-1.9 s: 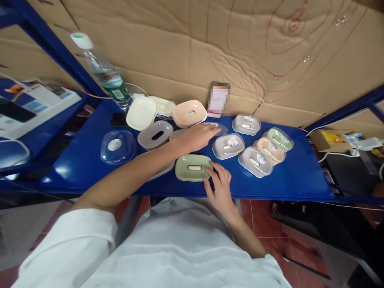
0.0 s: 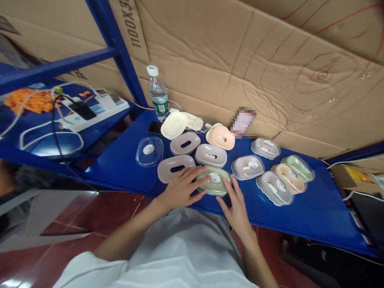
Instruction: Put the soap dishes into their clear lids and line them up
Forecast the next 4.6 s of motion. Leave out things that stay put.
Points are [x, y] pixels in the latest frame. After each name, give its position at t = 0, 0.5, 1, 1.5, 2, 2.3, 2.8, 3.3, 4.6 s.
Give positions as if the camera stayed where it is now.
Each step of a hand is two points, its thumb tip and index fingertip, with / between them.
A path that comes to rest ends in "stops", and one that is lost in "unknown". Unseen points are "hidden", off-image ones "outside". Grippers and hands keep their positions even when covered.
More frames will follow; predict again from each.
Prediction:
green soap dish: [214, 181] [213, 181] [214, 188] [331, 208] [321, 194] stops
clear lid with sticker: [214, 179] [214, 179] [214, 186] [335, 208] [323, 192] stops
grey soap dish: [175, 168] [175, 168] [175, 168] [175, 168] [175, 168] [184, 169] [186, 173] [174, 163] [210, 165]
grey soap dish: [211, 155] [211, 155] [211, 155] [211, 155] [211, 155] [211, 155] [219, 160] [217, 184] [235, 184]
left hand: [203, 191]/[211, 177] [204, 191]/[211, 179] [204, 199]/[211, 184] [200, 190]/[207, 189] [199, 187]/[203, 188] [182, 176]/[185, 172] [182, 186]/[185, 182] [168, 172]/[167, 170] [168, 154]/[167, 148]
right hand: [219, 197]/[223, 179] [220, 197]/[222, 180] [219, 204]/[220, 186] [311, 208]/[347, 216] [308, 189]/[340, 192] [241, 179]/[242, 163] [219, 175]/[218, 166] [224, 201]/[216, 192] [212, 180]/[210, 173]

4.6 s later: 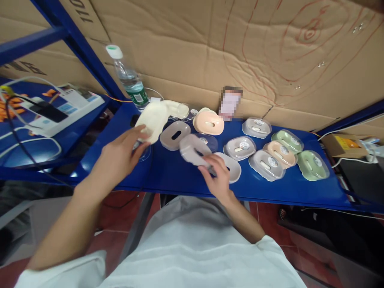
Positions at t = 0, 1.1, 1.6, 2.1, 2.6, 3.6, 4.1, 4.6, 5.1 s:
grey soap dish: [196, 151] [177, 171] [177, 168] [180, 168] [183, 166] [208, 178] [300, 191] [297, 182] [298, 181]
grey soap dish: [228, 167] [228, 167] [228, 167] [228, 167] [228, 167] [228, 167] [228, 167] [228, 167] [237, 167]
grey soap dish: [175, 135] [175, 135] [175, 135] [175, 135] [175, 135] [175, 135] [173, 138] [186, 163] [195, 171]
cream soap dish base: [152, 122] [176, 173] [177, 169] hidden hidden hidden hidden hidden hidden
clear lid with sticker: [143, 152] [143, 152] [138, 143] [175, 165] [182, 165] [210, 177] [303, 190] [299, 182] [300, 180]
left hand: [151, 146]/[150, 140] [165, 188]/[167, 182] [151, 152]/[134, 137] [166, 185]/[179, 162] [182, 179]/[184, 159] [178, 188]/[164, 154] [175, 156]/[176, 148] [180, 178]/[181, 177] [183, 183]/[186, 185]
right hand: [202, 166]/[200, 159] [188, 184]/[175, 180] [186, 186]/[178, 177] [193, 181]/[197, 158] [194, 178]/[195, 158] [213, 192]/[229, 167] [284, 194]/[317, 196] [286, 198]/[299, 192] [232, 185]/[226, 181]

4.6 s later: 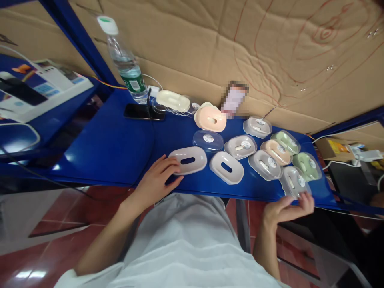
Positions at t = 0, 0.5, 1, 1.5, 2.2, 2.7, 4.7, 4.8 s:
grey soap dish: [226, 167] [239, 166] stops
grey soap dish: [187, 160] [197, 169] [193, 165] [192, 162] [164, 145] [156, 140] stops
peach soap dish: [211, 118] [211, 118] [210, 117] [212, 125] [202, 117] [204, 116] [189, 181] [192, 179]
cream soap dish base: hidden [204, 106] [204, 106] [204, 106] hidden hidden [178, 166] [181, 163]
left hand: [179, 175]/[180, 174] [182, 180]/[186, 183] [185, 177]/[182, 176] [186, 175]/[186, 165] [160, 161]/[162, 154] [157, 157]/[158, 148] unknown
right hand: [283, 198]/[297, 192] [232, 184]/[227, 180] [212, 133]/[210, 125] [216, 136]/[211, 131] [206, 125]/[198, 123] [211, 126]/[205, 122] [194, 186]/[190, 182] [195, 185]/[190, 181]

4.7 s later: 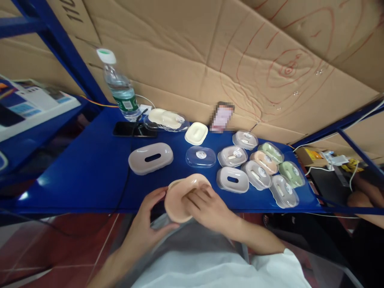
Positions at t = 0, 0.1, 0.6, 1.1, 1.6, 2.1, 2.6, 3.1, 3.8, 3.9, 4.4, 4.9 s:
peach soap dish: [185, 199] [187, 196] [188, 189] [188, 190] [184, 181] [184, 184] [172, 187] [167, 192] [177, 185] [177, 185] [176, 183] [188, 184]
clear lid with sticker: [200, 157] [200, 157] [200, 157] [200, 157] [200, 157] [200, 157] [197, 162] [194, 168] [179, 184] [180, 184] [178, 181] [189, 182]
cream soap dish base: [175, 185] [178, 181] [180, 181] [183, 181] [185, 181] [184, 183] [171, 185] [167, 189] hidden hidden hidden hidden
right hand: [190, 203]/[185, 199] [191, 203]/[185, 198] [191, 209]/[185, 195] [194, 205]/[187, 195] [198, 194]/[190, 187] [197, 200]/[188, 193] [202, 182]/[193, 170] [198, 181]/[194, 168] [191, 197]/[179, 192] [192, 197]/[179, 193] [192, 193]/[182, 184] [185, 214]/[188, 188]

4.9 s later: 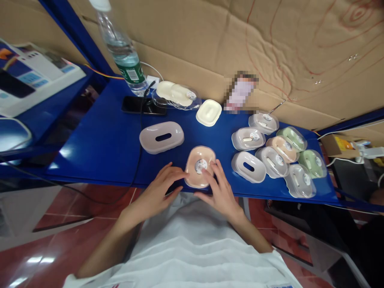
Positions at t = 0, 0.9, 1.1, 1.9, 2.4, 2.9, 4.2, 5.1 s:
grey soap dish: [248, 166] [248, 166] [248, 166] [222, 157] [213, 146] [230, 172] [210, 165] [209, 168]
peach soap dish: [200, 167] [362, 189] [355, 187] [338, 183] [327, 180] stops
clear lid with sticker: [201, 166] [370, 195] [362, 192] [342, 184] [330, 180] stops
cream soap dish base: [209, 112] [209, 112] [209, 112] [209, 112] [210, 112] [204, 161] [212, 167] [210, 168]
left hand: [181, 186]/[189, 176] [183, 186]/[189, 180] [196, 188]/[204, 182] [216, 179]/[224, 169] [217, 132]/[213, 122] [199, 172]/[197, 170] [199, 180]/[207, 167] [199, 182]/[206, 169]
right hand: [195, 194]/[199, 171] [318, 200]/[376, 199] unknown

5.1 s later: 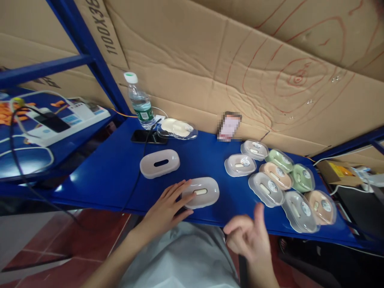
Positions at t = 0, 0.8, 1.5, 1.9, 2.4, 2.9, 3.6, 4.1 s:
grey soap dish: [200, 192] [199, 189] [200, 183] [200, 183] [200, 181] [197, 185] [223, 191] [287, 173]
cream soap dish base: [200, 192] [200, 189] [200, 182] [200, 182] hidden hidden hidden hidden
clear lid with sticker: [181, 130] [181, 130] [183, 130] [192, 159] [200, 179] [198, 182] [225, 190] [289, 171]
left hand: [190, 207]/[197, 193] [191, 205]/[197, 191] [183, 139]/[186, 125] [185, 172]/[187, 152] [194, 196]/[197, 179] [190, 200]/[195, 182] [188, 209]/[193, 188] [162, 176]/[160, 158]
right hand: [254, 203]/[229, 234] [259, 225]/[242, 187] [267, 214]/[247, 184] [279, 230]/[256, 199] [209, 193]/[208, 175] [206, 197]/[205, 181] [226, 210]/[234, 185] [277, 183]/[311, 172]

